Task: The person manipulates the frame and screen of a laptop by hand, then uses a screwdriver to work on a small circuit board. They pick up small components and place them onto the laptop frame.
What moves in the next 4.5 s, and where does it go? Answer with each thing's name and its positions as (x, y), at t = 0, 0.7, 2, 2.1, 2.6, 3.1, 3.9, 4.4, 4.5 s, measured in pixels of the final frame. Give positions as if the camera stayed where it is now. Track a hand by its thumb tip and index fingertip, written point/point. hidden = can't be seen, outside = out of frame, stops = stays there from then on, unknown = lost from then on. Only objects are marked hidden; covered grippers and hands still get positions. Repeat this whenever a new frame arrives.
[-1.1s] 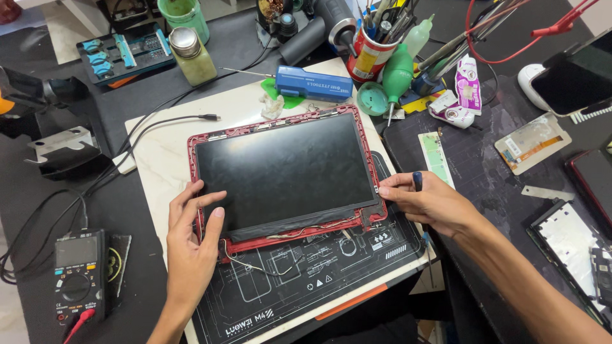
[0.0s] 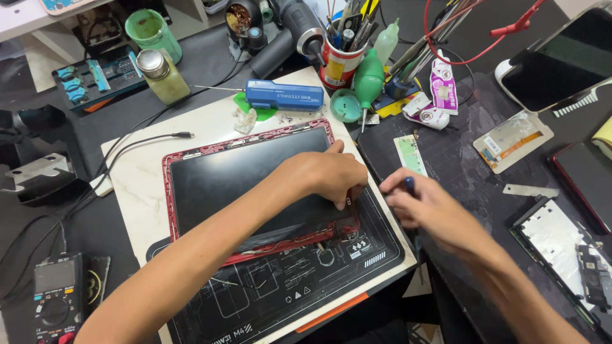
blue-handled precision screwdriver: (412, 199) (388, 176) (360, 184) (369, 174) (370, 181) (364, 175) (373, 176) stops
right hand: (385, 198)/(379, 194) (403, 180)/(440, 157) (358, 197)/(380, 177) (364, 186)/(399, 162) (367, 189)/(392, 161) (375, 183)/(394, 159) (373, 190)/(393, 170) stops

